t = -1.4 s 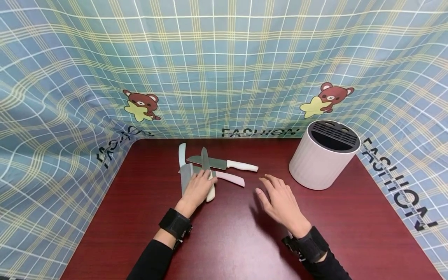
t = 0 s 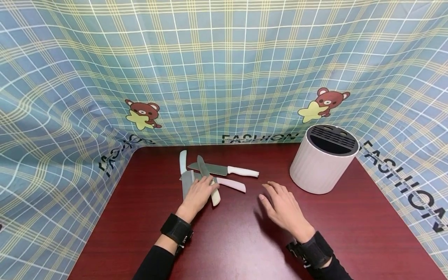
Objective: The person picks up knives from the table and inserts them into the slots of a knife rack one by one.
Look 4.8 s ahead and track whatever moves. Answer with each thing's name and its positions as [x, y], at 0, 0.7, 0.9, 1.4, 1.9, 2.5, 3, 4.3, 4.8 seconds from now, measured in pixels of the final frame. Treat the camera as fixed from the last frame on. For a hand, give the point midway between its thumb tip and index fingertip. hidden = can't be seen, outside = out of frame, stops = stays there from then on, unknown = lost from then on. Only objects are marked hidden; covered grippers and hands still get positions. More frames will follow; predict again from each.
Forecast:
small knife with cream handle: [209, 178] [206, 173] [205, 170] [203, 169] [205, 168] [204, 166] [210, 165] [238, 179] [242, 184]
left hand: [215, 188] [211, 180] [208, 177] [208, 173] [208, 169] [208, 163] [214, 161] [240, 176] [240, 180]
right hand: [263, 191] [261, 190] [260, 188] [262, 184] [263, 181] [264, 178] [265, 176] [250, 178] [245, 183]

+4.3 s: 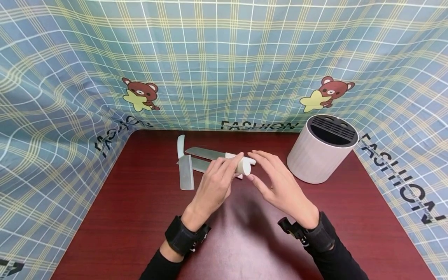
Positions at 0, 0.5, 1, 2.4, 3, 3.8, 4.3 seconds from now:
small knife with cream handle: [238, 166] [242, 172] [245, 176] [247, 183] [255, 174] [269, 163] [286, 150]
left hand: [240, 163] [240, 168] [244, 174] [248, 176] [255, 177] stops
right hand: [250, 166] [245, 171] [246, 175] [250, 183] [259, 174] [274, 161] [296, 143]

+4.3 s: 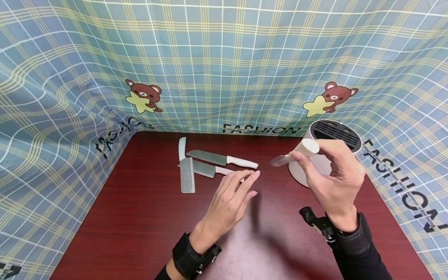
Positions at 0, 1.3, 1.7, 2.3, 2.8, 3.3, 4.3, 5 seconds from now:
small knife with cream handle: [293, 156] [364, 112] [378, 108] [379, 113] [379, 112] [385, 111] [368, 126] [359, 133]
left hand: [259, 183] [257, 183] [255, 184] [254, 184] [253, 184] [252, 185] stops
right hand: [303, 148] [395, 91] [407, 84] [406, 85] [407, 84] [420, 83] [392, 102] [378, 112]

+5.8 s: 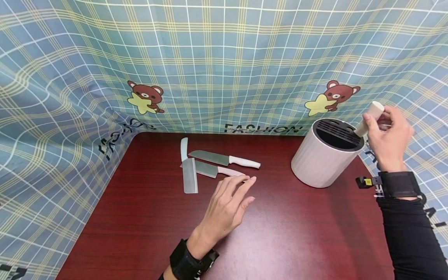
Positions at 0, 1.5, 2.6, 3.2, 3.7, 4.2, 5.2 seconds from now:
left hand: [255, 189] [253, 190] [254, 191] [254, 191] [251, 191] [247, 189] [228, 167]
right hand: [372, 111] [391, 101] [309, 133] [274, 159] [252, 176] [243, 186] [243, 187]

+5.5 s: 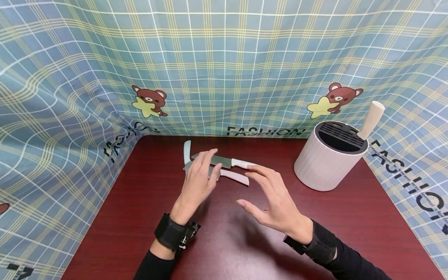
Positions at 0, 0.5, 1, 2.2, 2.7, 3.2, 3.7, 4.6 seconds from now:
left hand: [219, 157] [202, 143] [193, 142] [184, 149] stops

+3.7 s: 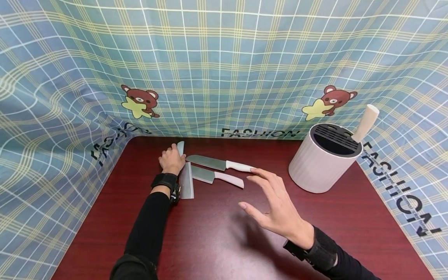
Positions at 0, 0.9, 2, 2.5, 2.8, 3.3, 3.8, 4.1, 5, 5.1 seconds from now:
cleaver with light blue handle: [184, 167] [182, 169] [178, 171] [182, 171] [184, 170] [191, 170] [203, 180] hidden [224, 186] [226, 186]
left hand: [179, 150] [178, 153] [177, 155] [182, 153] [184, 149] [189, 144] [194, 138] [201, 137] [221, 147] [225, 151]
right hand: [245, 191] [246, 192] [243, 194] [244, 193] [244, 193] [246, 192] [249, 189] [251, 188] [256, 184] [256, 184]

